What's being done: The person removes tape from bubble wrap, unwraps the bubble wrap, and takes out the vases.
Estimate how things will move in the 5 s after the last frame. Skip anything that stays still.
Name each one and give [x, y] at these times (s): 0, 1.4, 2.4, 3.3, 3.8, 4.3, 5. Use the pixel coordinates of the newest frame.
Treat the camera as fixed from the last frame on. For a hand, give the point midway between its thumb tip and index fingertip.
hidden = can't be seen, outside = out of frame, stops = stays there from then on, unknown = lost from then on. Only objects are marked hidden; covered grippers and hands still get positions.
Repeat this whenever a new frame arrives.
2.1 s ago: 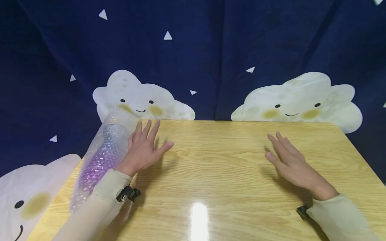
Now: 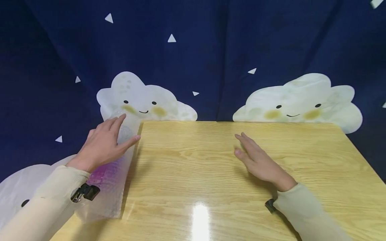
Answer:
bubble-wrapped purple and blue vase: [108, 167] [108, 167] [108, 167] [108, 167] [115, 163] stops
left hand: [134, 125] [117, 136] [110, 146] [101, 149] [106, 149] stops
right hand: [237, 142] [211, 145] [186, 153] [164, 160] [151, 166] [137, 178] [122, 186]

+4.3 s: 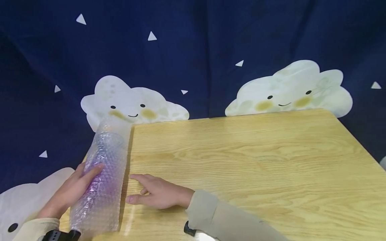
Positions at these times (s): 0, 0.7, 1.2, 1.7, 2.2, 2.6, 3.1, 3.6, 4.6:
bubble-wrapped purple and blue vase: [103, 176] [103, 174] [104, 174] [105, 173] [106, 174] [107, 174] [108, 174] [110, 174] [124, 176]
left hand: [96, 161] [97, 161] [99, 161] [100, 161] [100, 161] [101, 161] [103, 161] [106, 161] [120, 161]
right hand: [130, 186] [115, 196] [116, 186] [114, 188] [117, 184] [121, 178] [121, 180] [123, 181] [136, 182]

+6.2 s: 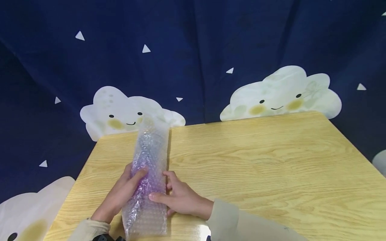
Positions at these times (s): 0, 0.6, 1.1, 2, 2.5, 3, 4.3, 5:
bubble-wrapped purple and blue vase: [148, 177] [158, 176] [167, 176] [181, 174] [189, 174] [197, 176] [210, 181] [210, 181]
left hand: [144, 164] [154, 162] [162, 161] [177, 159] [185, 160] [193, 161] [201, 166] [202, 163]
right hand: [159, 183] [168, 182] [177, 181] [191, 177] [199, 172] [208, 174] [223, 180] [225, 175]

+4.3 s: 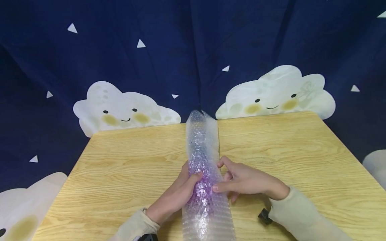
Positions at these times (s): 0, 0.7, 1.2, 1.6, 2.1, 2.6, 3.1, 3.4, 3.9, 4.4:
left hand: [195, 164] [196, 161] [190, 156] [190, 150] [193, 146] stops
right hand: [216, 179] [219, 173] [220, 173] [219, 171] stops

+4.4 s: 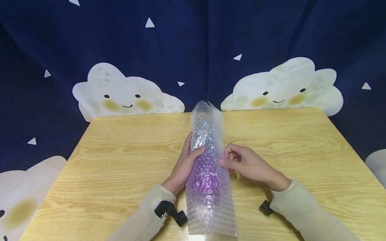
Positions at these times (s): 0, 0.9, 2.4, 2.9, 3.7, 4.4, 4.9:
right hand: [225, 163] [222, 168] [212, 178] [211, 180] [212, 180] [212, 181] [216, 180]

